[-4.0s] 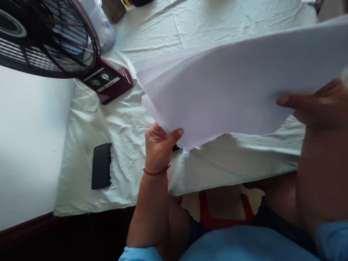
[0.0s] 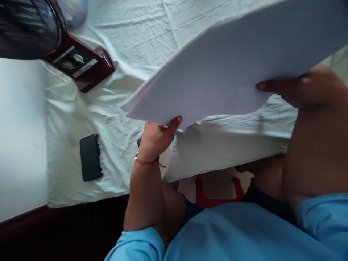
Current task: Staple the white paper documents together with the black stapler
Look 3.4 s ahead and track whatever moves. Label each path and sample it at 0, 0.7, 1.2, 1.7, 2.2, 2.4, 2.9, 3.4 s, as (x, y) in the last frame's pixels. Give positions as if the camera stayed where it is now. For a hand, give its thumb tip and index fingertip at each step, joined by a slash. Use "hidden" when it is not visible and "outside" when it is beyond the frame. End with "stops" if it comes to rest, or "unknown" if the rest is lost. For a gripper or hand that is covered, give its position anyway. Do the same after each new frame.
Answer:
stack of white paper documents: (237, 69) (222, 86) (216, 88) (213, 87) (225, 70) (217, 77) (212, 75) (212, 79)
black stapler: (139, 143) (139, 143) (139, 143) (154, 138) (158, 136) stops
left hand: (180, 118)/(176, 117) (155, 112)/(159, 108) (151, 119)/(159, 111) (159, 122)/(166, 110) (145, 96)/(154, 104) (161, 101)/(159, 109) (157, 99)/(154, 115) (155, 98)/(152, 113)
right hand: (258, 92)/(269, 71) (241, 97)/(241, 88) (235, 98)/(234, 92) (233, 98)/(232, 91) (254, 78)/(257, 61) (246, 84)/(251, 73) (241, 77)/(248, 66) (241, 80)/(248, 69)

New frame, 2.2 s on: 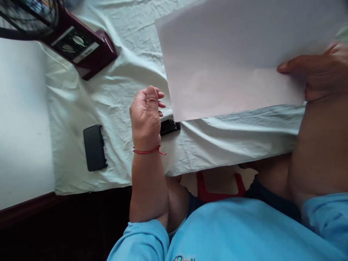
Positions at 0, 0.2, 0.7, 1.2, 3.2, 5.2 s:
stack of white paper documents: (239, 58) (233, 65) (227, 62) (227, 67) (238, 75) (244, 65)
left hand: (152, 84)/(160, 95) (170, 90)/(166, 99) (165, 88)/(161, 106) (164, 86)/(159, 103) (180, 113)/(162, 97) unknown
right hand: (273, 69)/(278, 48) (263, 75)/(269, 62) (258, 66)/(267, 54) (257, 69)/(266, 58) (266, 97)/(278, 67) (260, 94)/(272, 74)

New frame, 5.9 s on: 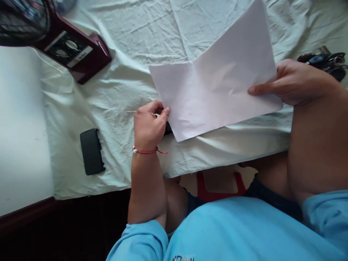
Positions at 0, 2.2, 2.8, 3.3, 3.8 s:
stack of white paper documents: (220, 83) (222, 78) stops
left hand: (168, 110)/(168, 114) (159, 110)/(165, 111) (159, 110)/(165, 112) (163, 106)/(167, 111) (173, 105)/(171, 129)
right hand: (246, 94)/(244, 89) (244, 88)/(242, 82) (244, 87)/(242, 78) stops

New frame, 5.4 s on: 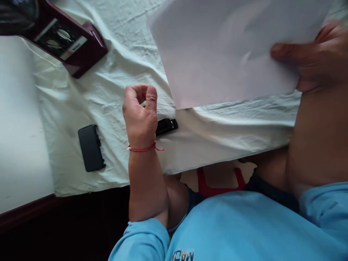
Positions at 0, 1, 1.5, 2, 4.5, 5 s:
stack of white paper documents: (234, 49) (220, 48) (219, 42) (222, 42) (227, 61) (238, 58)
right hand: (266, 54)/(270, 34) (259, 52)/(266, 37) (259, 48)/(268, 33) (262, 47)/(270, 32) (259, 91)/(270, 54) (261, 90)/(281, 53)

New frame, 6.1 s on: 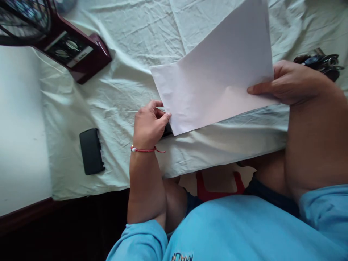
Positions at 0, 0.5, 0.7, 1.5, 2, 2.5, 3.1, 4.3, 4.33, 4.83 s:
stack of white paper documents: (219, 78) (218, 77) (217, 78) (218, 75) (218, 75) (218, 73) (223, 61) (218, 55) stops
black stapler: (166, 130) (166, 130) (166, 130) (166, 130) (166, 130) (156, 134) (159, 129) stops
left hand: (171, 115)/(168, 107) (160, 110)/(165, 107) (159, 111)/(166, 108) (161, 111)/(165, 107) (159, 110)/(166, 108) (162, 113)/(165, 101) (149, 99)/(151, 105) (163, 95)/(155, 105) (166, 98)/(156, 103) (147, 90)/(153, 108)
right hand: (245, 95)/(243, 88) (244, 93)/(240, 89) (243, 93)/(238, 89) (243, 91)/(238, 86) (242, 92)/(238, 86) (241, 90)/(239, 85) (249, 76)/(251, 66) (250, 63)/(257, 52) (251, 63)/(258, 53) (248, 61)/(259, 51)

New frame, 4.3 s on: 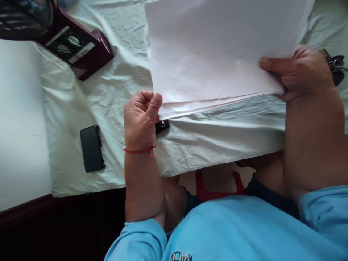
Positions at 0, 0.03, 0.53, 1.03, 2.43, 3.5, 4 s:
stack of white paper documents: (222, 52) (224, 49) (222, 51) (220, 57) (213, 66) (207, 66) (219, 78)
left hand: (165, 92)/(157, 102) (169, 95)/(158, 101) (150, 86)/(155, 105) (155, 88)/(153, 99) unknown
right hand: (254, 62)/(262, 51) (255, 62)/(262, 51) (251, 59)/(264, 50) (252, 65)/(260, 54) (245, 73)/(251, 64) (251, 97)/(260, 73) (253, 104)/(260, 79)

